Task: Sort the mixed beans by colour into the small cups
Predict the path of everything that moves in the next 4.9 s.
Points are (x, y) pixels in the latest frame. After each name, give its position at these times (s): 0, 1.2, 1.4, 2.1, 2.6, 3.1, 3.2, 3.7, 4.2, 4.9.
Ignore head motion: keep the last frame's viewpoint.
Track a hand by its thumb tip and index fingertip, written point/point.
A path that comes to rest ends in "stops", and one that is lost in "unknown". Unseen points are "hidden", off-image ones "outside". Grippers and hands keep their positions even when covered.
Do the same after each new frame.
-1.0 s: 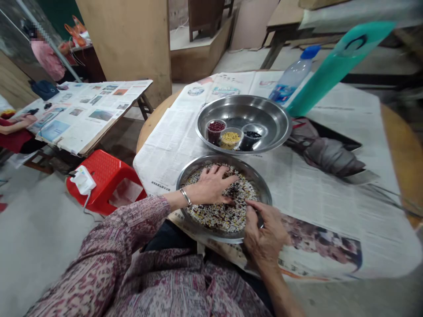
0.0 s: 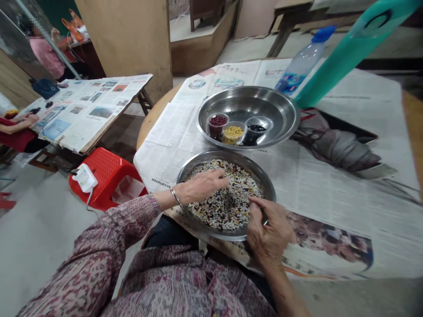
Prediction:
left hand: (217, 184)/(225, 187) (226, 209)/(233, 214) (231, 187)/(239, 180) (215, 188)/(218, 189) (229, 194)/(233, 196) (222, 206)/(238, 208) (226, 202)/(238, 206) (204, 193)/(204, 188) (224, 197)/(230, 180) (220, 223)/(229, 229)

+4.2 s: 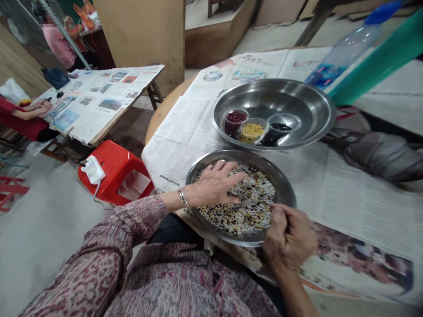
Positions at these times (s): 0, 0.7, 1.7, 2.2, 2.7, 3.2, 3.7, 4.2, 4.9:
mixed beans: (236, 199) (233, 194) (234, 192) (238, 198) (229, 197) (243, 190) (239, 188) (231, 192) (227, 193)
left hand: (236, 198)/(244, 181) (231, 225)/(240, 233) (250, 212)/(254, 214) (217, 187)/(225, 187) (206, 198)/(212, 196) (209, 201)/(210, 198) (203, 194)/(209, 183) (204, 194)/(209, 185) (202, 191)/(208, 178)
right hand: (278, 211)/(269, 207) (277, 211)/(268, 206) (283, 212)/(269, 206) (264, 210)/(264, 206) (238, 191)/(237, 182) (210, 198)/(206, 192) (213, 206)/(208, 206) (227, 205)/(231, 190) (234, 200)/(234, 189)

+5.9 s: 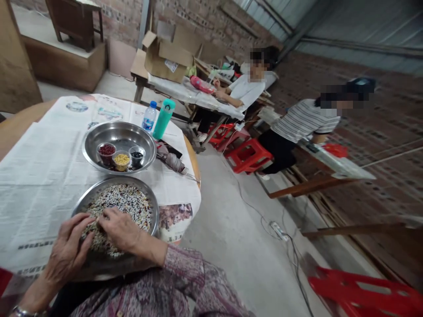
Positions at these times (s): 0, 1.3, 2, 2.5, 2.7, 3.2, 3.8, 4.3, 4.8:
mixed beans: (119, 211) (128, 225) (126, 226) (125, 219) (129, 227) (125, 218) (125, 215) (126, 218) (124, 222)
left hand: (90, 233)/(95, 216) (129, 220)/(133, 218) (120, 212)/(125, 210) (118, 224)/(126, 220) (128, 215)/(125, 199) (125, 225)/(130, 222) (107, 240)/(111, 241) (107, 239)/(112, 239) (107, 245)/(113, 240)
right hand: (106, 226)/(100, 222) (144, 210)/(137, 206) (142, 209)/(137, 204) (131, 221)/(128, 222) (138, 210)/(134, 205) (133, 222)/(127, 220) (120, 228)/(117, 221) (132, 231)/(129, 236) (123, 214)/(121, 208)

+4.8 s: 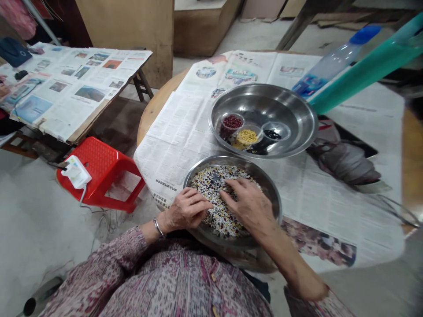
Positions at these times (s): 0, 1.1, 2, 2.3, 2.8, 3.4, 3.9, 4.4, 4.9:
mixed beans: (223, 198) (223, 202) (222, 200) (227, 198) (222, 197) (227, 192) (220, 201) (235, 194) (223, 201)
left hand: (207, 209)/(213, 209) (206, 207)/(210, 199) (205, 206)/(210, 198) (205, 206)/(210, 200) (205, 205)/(210, 201) (205, 205)/(209, 199) (205, 204)/(209, 198) (205, 207)/(207, 191) (203, 204)/(207, 194)
right hand: (225, 190)/(224, 184) (233, 181)/(231, 172) (237, 199)/(230, 188) (238, 227)/(227, 225) (234, 204)/(216, 194) (211, 208)/(207, 206) (223, 193)/(219, 189) (197, 204)/(192, 198) (234, 195)/(232, 191)

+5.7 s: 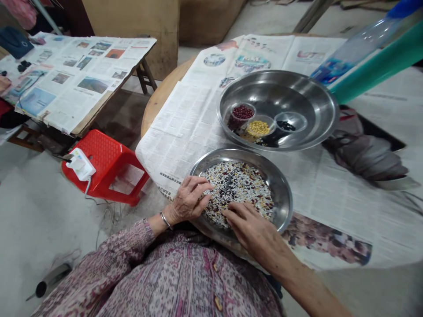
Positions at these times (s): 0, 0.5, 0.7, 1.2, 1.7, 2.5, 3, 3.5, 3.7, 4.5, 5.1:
mixed beans: (235, 191) (231, 193) (226, 194) (233, 197) (229, 196) (228, 195) (231, 195) (233, 191) (234, 186) (238, 195) (234, 186)
left hand: (209, 197)/(214, 190) (209, 196)/(214, 190) (209, 196)/(214, 190) (209, 196)/(213, 189) (208, 196)/(213, 189) (209, 196)/(212, 191) (209, 195)/(213, 192) (209, 195)/(213, 193) (209, 196)/(212, 194) (207, 184)/(223, 176) (245, 220)/(248, 216)
right hand: (230, 219)/(220, 215) (234, 197)/(226, 192) (229, 187)/(227, 176) (217, 187)/(211, 188) (239, 191)/(237, 186) (243, 186)/(237, 182) (247, 194)/(240, 184) (235, 203)/(232, 196) (229, 199)/(223, 191) (257, 208)/(251, 200) (265, 216)/(261, 208)

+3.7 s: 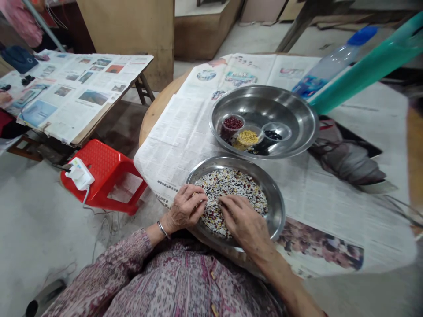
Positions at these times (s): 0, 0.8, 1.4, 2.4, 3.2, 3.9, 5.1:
mixed beans: (229, 194) (234, 202) (230, 193) (230, 203) (230, 192) stops
left hand: (205, 203)/(208, 201) (203, 191)/(219, 184) (241, 227)/(245, 223) (245, 202)/(251, 197) (248, 226)/(254, 217) (238, 233)/(253, 206) (234, 233)/(252, 215)
right hand: (225, 207)/(219, 199) (252, 215)/(246, 207) (260, 222)/(255, 214) stops

